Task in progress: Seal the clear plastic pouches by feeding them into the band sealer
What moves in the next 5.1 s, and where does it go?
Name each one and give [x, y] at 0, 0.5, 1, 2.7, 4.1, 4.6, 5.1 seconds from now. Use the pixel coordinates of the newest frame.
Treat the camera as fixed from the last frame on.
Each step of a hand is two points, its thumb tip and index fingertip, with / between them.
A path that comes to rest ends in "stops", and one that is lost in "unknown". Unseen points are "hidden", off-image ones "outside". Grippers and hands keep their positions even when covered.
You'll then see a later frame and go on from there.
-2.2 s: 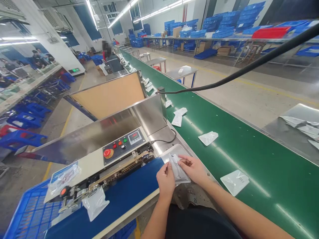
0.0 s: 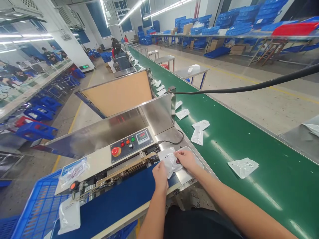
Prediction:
clear plastic pouch: [169, 161] [147, 174] [147, 174] hidden hidden hidden hidden
clear plastic pouch: [243, 167] [243, 167] hidden [133, 181] [133, 181] hidden hidden
clear plastic pouch: [197, 136] [197, 136] [197, 136] hidden [165, 162] [142, 178] [142, 178]
left hand: [164, 159]/[167, 163] [134, 178]/[133, 177] [164, 175]/[162, 172] [155, 172]/[156, 170] [158, 159]/[159, 162] [123, 190]/[124, 188] [166, 173]/[164, 171]
right hand: [173, 152]/[176, 157] [206, 147]/[208, 151] unknown

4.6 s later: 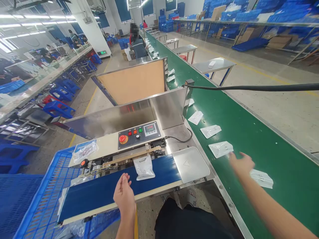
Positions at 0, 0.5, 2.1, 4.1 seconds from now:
clear plastic pouch: [262, 178] hidden [132, 172] hidden
clear plastic pouch: [221, 149] [221, 149] [243, 175] [59, 196]
clear plastic pouch: [211, 131] [211, 131] [211, 131] [234, 162]
left hand: [126, 175]/[126, 173] [169, 169]/[167, 165] [141, 179]/[142, 176] [157, 171]/[156, 168]

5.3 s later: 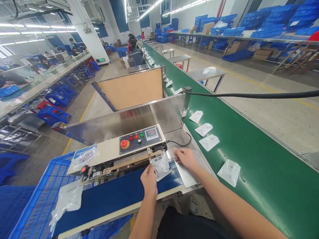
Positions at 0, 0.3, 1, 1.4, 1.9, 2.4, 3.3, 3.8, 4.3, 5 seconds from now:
clear plastic pouch: [161, 166] [145, 171] [109, 187] [109, 187] [109, 187] hidden hidden hidden hidden hidden
clear plastic pouch: [229, 172] [222, 173] [204, 176] [177, 165] [153, 170] [73, 202] [73, 202] [73, 202] hidden hidden
clear plastic pouch: [209, 142] [209, 142] [209, 142] [209, 142] [209, 142] [227, 159] [179, 165] [77, 198] stops
clear plastic pouch: [204, 129] [204, 129] [204, 129] [204, 129] [204, 129] [204, 129] [204, 129] [204, 129] [225, 151] [176, 164]
left hand: [153, 163]/[153, 164] [139, 182]/[139, 179] [186, 167]/[188, 163] [171, 160]/[173, 166] [143, 172]/[142, 171] [150, 181]/[151, 178] [168, 157]/[171, 164] [138, 174]/[136, 173] [167, 174]/[166, 170] [167, 157]/[167, 159]

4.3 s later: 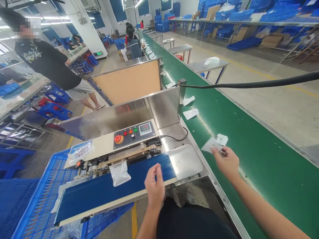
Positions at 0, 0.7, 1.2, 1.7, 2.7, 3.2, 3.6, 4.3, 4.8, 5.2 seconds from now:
clear plastic pouch: [212, 145] [167, 158] [146, 164] [146, 164] [146, 164] hidden hidden hidden hidden hidden
clear plastic pouch: [222, 139] [222, 139] [222, 139] [220, 153] [164, 157] [146, 164] [127, 171] [127, 171] [127, 171] hidden
clear plastic pouch: [190, 114] [190, 114] [190, 114] [190, 114] [190, 114] [190, 114] [206, 139] [169, 159] [169, 160] [167, 155]
left hand: [159, 168]/[159, 164] [161, 151]/[162, 154] [134, 170]/[131, 167] [156, 188]/[158, 183] [161, 153]/[162, 161] [137, 163]/[138, 163] [118, 189]/[120, 189] [168, 157]/[172, 159] [168, 155]/[172, 162] [164, 151]/[166, 155]
right hand: [212, 148]/[215, 148] [175, 151]/[177, 156] [189, 140]/[189, 141] [223, 144]/[222, 147] [174, 150]/[177, 156] [179, 136]/[179, 140] [210, 131]/[210, 135] [175, 159]/[173, 159] [175, 158]/[173, 160] [176, 150]/[177, 156]

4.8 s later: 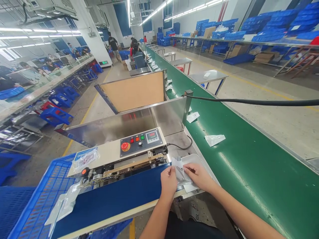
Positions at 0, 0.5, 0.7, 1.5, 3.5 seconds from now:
clear plastic pouch: [180, 170] [176, 164] [164, 169] [126, 182] hidden
clear plastic pouch: [215, 139] [215, 139] [215, 139] [222, 150] [129, 181]
clear plastic pouch: [193, 117] [193, 117] [193, 117] [193, 117] [207, 135]
left hand: [176, 164]/[179, 172] [171, 160]/[172, 165] [159, 164]/[160, 166] [126, 212]/[127, 212] [146, 196]/[145, 195]
right hand: [183, 168]/[181, 170] [183, 159]/[184, 166] [169, 161]/[172, 168] [225, 144]/[222, 148] [210, 133]/[210, 137]

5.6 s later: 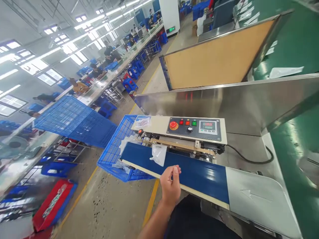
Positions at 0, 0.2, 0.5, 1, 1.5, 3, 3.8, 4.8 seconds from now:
clear plastic pouch: hidden [293, 166] [258, 191] [217, 166] [183, 157] hidden hidden hidden
left hand: [176, 168]/[180, 168] [213, 173]/[215, 169] [244, 177]/[248, 188] [206, 156]/[207, 163] [177, 160]/[175, 154] unknown

